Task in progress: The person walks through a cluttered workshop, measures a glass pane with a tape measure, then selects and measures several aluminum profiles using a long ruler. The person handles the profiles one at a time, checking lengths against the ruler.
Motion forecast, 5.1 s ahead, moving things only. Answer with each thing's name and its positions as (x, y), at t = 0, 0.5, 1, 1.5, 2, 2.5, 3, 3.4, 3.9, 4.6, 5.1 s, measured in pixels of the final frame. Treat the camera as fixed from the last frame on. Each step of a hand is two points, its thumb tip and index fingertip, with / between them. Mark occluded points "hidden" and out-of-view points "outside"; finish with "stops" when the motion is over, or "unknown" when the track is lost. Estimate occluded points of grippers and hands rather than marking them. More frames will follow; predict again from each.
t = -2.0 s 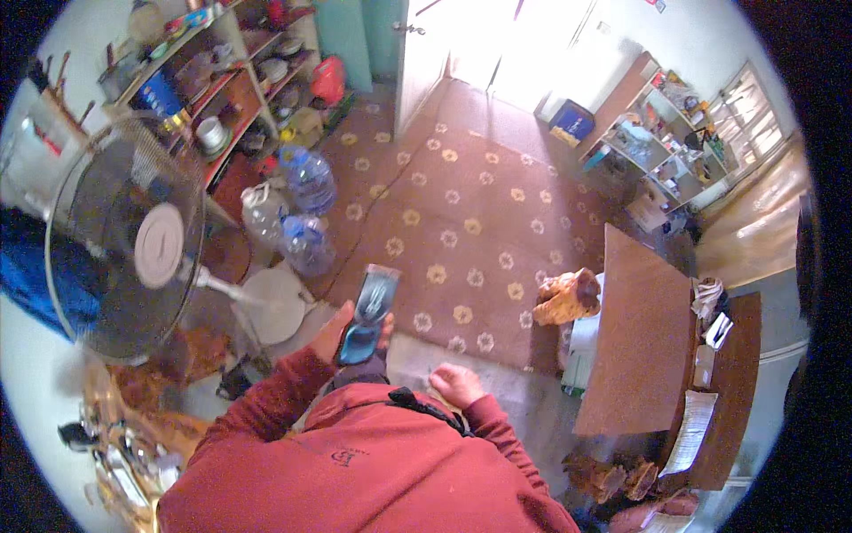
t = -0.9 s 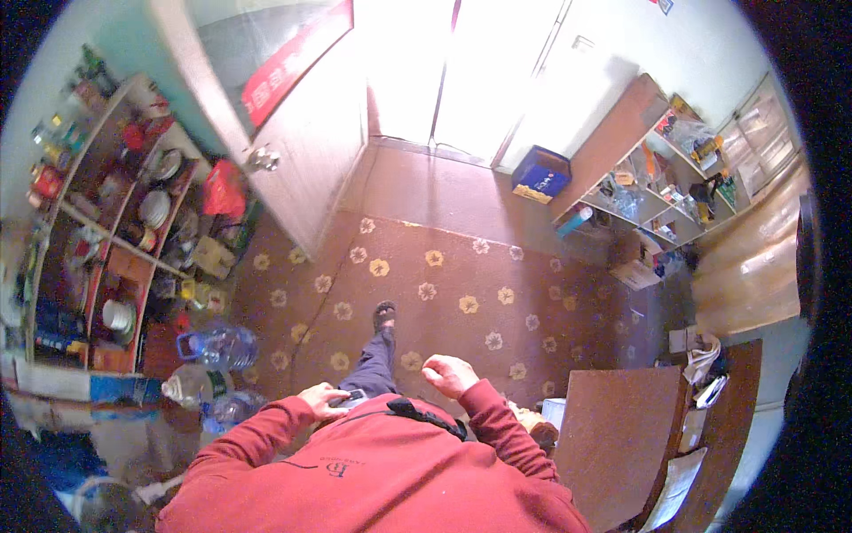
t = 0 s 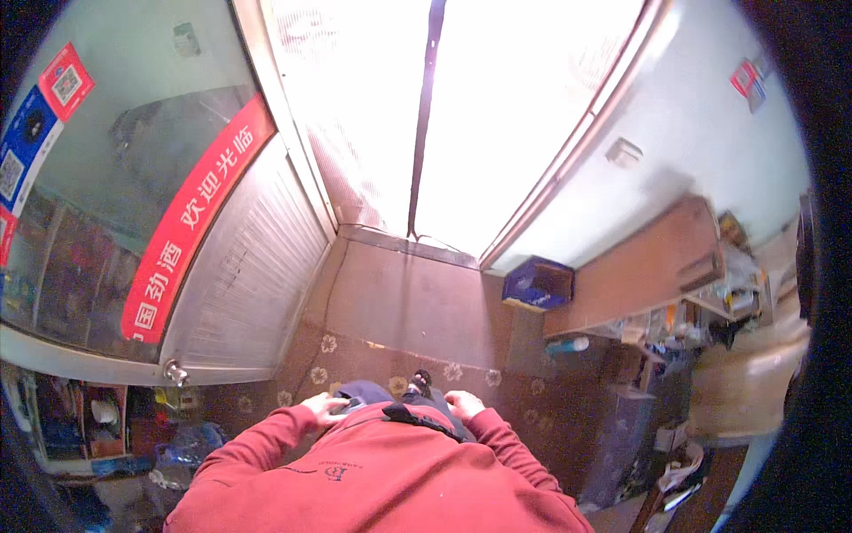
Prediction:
smartphone: (345, 405) (384, 293) (419, 155) (410, 100) (378, 140) (412, 111) (437, 91) (418, 113) (439, 96) hidden hidden
clear striped door curtain panel: (362, 120) (362, 120) (362, 120) (231, 163) (291, 187) hidden hidden hidden hidden hidden hidden
clear striped door curtain panel: (513, 120) (513, 120) (534, 57) (585, 112) hidden hidden hidden hidden hidden hidden hidden
left hand: (346, 421)/(347, 404) (384, 298)/(378, 291) (416, 160)/(416, 155) (411, 100)/(394, 100) (375, 136)/(374, 144) (423, 129)/(423, 134) (435, 89)/(435, 95) (416, 109)/(409, 116) (438, 93)/(435, 100) (448, 73)/(444, 78) (449, 62)/(448, 69)
right hand: (445, 404)/(445, 401) (437, 203)/(436, 199) (437, 100)/(440, 99) (521, 85)/(532, 94) (513, 133)/(515, 136) (443, 114)/(439, 120) (449, 105)/(448, 113) (448, 99)/(448, 103) (452, 90)/(450, 93) (461, 67)/(460, 72) (459, 59)/(459, 62)

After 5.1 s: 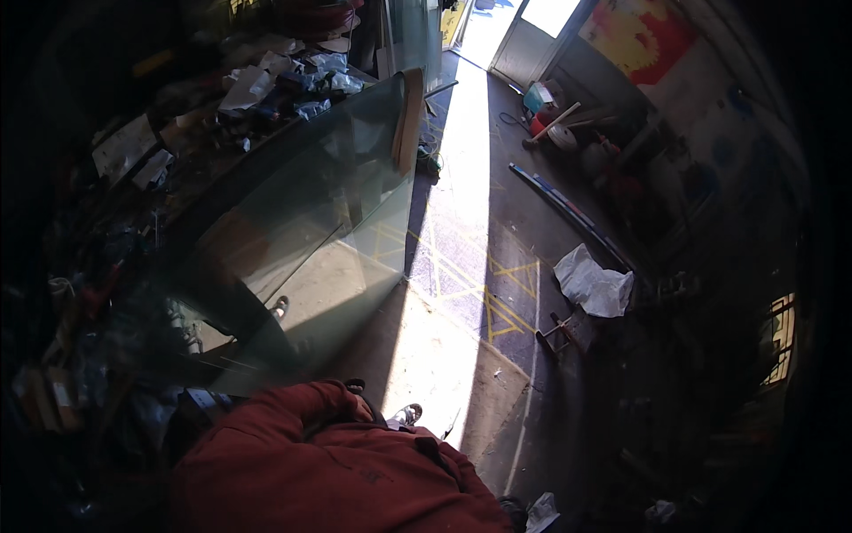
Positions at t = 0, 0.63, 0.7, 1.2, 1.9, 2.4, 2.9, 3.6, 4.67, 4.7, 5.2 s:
black tape measure with yellow blade: hidden hidden hidden hidden hidden hidden hidden (335, 94) (443, 83) (448, 93) (485, 189)
left hand: (373, 422)/(369, 420) (403, 382)/(403, 375) (408, 377)/(410, 368) (410, 340)/(405, 337) (412, 319)/(408, 321) (448, 259)/(445, 264) (436, 251)/(438, 253) (463, 250)/(463, 249) (462, 209)/(461, 212) (460, 203)/(461, 205) (485, 189)/(483, 194)
right hand: (399, 431)/(394, 436) (451, 390)/(444, 395) (454, 387)/(448, 393) (480, 349)/(479, 356) (512, 312)/(510, 320) (531, 259)/(530, 262) (496, 172)/(495, 176) (338, 96)/(327, 90) (437, 70)/(429, 79) (442, 81)/(435, 91) (490, 185)/(479, 194)

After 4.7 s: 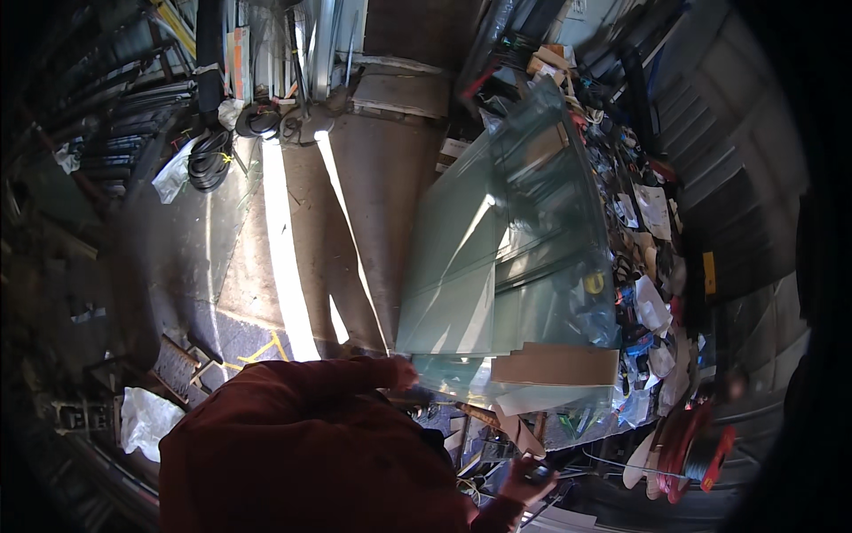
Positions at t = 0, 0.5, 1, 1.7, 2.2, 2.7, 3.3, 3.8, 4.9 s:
black tape measure with yellow blade: (538, 474) (412, 386) (409, 377) (445, 440) (408, 398) (450, 446) (426, 426) (496, 461) (647, 401)
left hand: (417, 383)/(412, 385) (414, 382)/(408, 387) (402, 381)/(402, 377) (314, 235)/(309, 225) (395, 347)/(401, 357) (320, 235)/(325, 245) (384, 302)/(390, 317) (450, 231)/(454, 244) (594, 243)/(604, 227)
right hand: (558, 473)/(551, 459) (412, 391)/(416, 373) (395, 378)/(402, 364) (435, 426)/(435, 431) (409, 388)/(408, 392) (441, 430)/(439, 434) (422, 412)/(419, 413) (490, 441)/(481, 444) (657, 378)/(647, 383)

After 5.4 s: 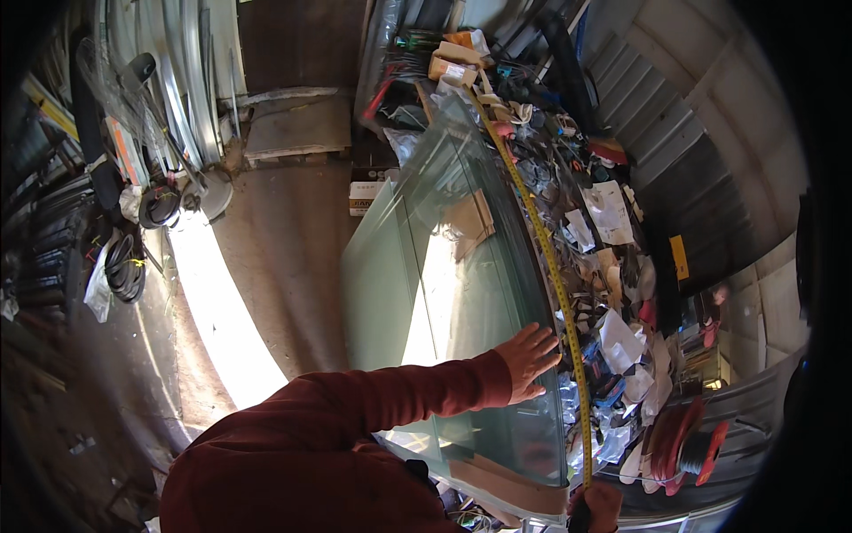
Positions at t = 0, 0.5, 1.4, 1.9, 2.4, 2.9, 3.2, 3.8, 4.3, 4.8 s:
black tape measure with yellow blade: (582, 513) (581, 508) (576, 507) (583, 532) outside outside outside outside outside outside
left hand: (544, 388)/(559, 353) (544, 387)/(560, 352) (543, 386)/(560, 351) (535, 382)/(557, 355) (541, 492)/(554, 489) (532, 514)/(556, 511) (524, 514)/(535, 522) (500, 510)/(512, 517) (500, 508)/(512, 514) (541, 465)/(543, 455)
right hand: (591, 486)/(581, 494) (590, 482)/(579, 492) (587, 484)/(576, 491) (593, 513)/(585, 514) outside outside outside outside outside outside

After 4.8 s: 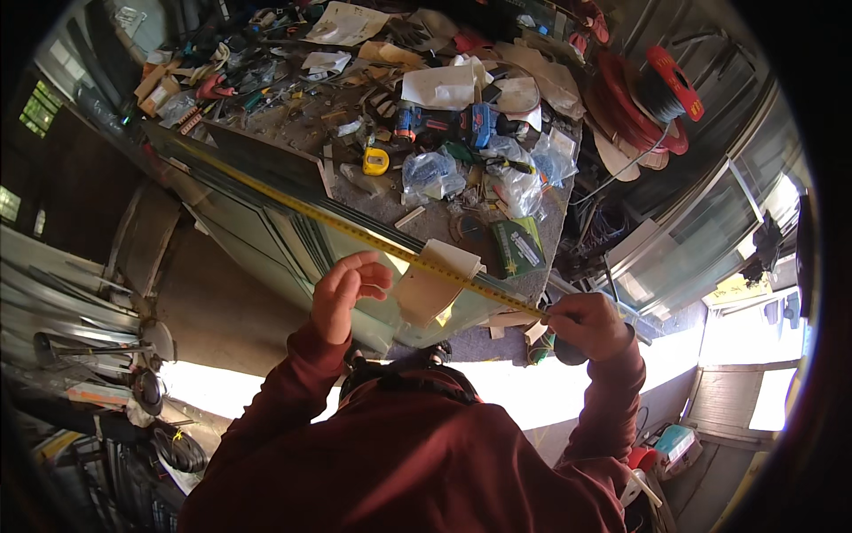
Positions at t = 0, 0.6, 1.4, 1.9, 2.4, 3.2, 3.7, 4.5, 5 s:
black tape measure with yellow blade: (568, 346) (516, 396) (545, 283) (529, 233) hidden hidden hidden hidden hidden
left hand: (352, 271)/(374, 255) (227, 280)/(258, 280) (488, 404)/(491, 378) (443, 418)/(440, 393) (383, 445)/(379, 424) (378, 479)/(388, 478) (388, 474)/(399, 472) (395, 502)/(397, 498) (384, 518)/(385, 517)
right hand: (557, 325)/(551, 324) (494, 380)/(490, 385) (546, 260)/(544, 258) (523, 225)/(525, 227) (532, 238)/(546, 213) (409, 376)/(410, 370) (330, 376)/(330, 371) (304, 469)/(307, 462) (277, 443)/(277, 439)

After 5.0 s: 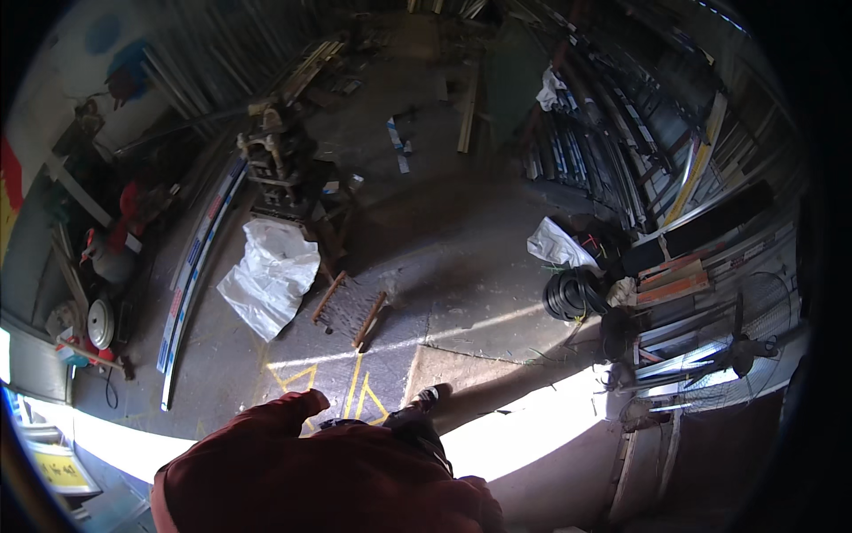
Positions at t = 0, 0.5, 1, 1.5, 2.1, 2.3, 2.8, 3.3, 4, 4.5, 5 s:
left hand: (320, 407)/(319, 408) (358, 356)/(354, 359) (423, 233)/(419, 238) (461, 262)/(458, 264) (493, 219)/(488, 223) (500, 202)/(498, 209) (516, 199)/(510, 206) (513, 178)/(512, 186) (505, 162)/(508, 169) (506, 158)/(509, 165) (547, 161)/(548, 168)
right hand: (459, 487)/(461, 487) (531, 343)/(532, 347) (530, 342)/(528, 342) (578, 292)/(578, 297) (579, 223)/(583, 225) (581, 209)/(583, 216) (586, 176)/(586, 183) (613, 97)/(611, 107) (624, 74)/(622, 80) (629, 80)/(626, 84) (625, 82)/(625, 84)

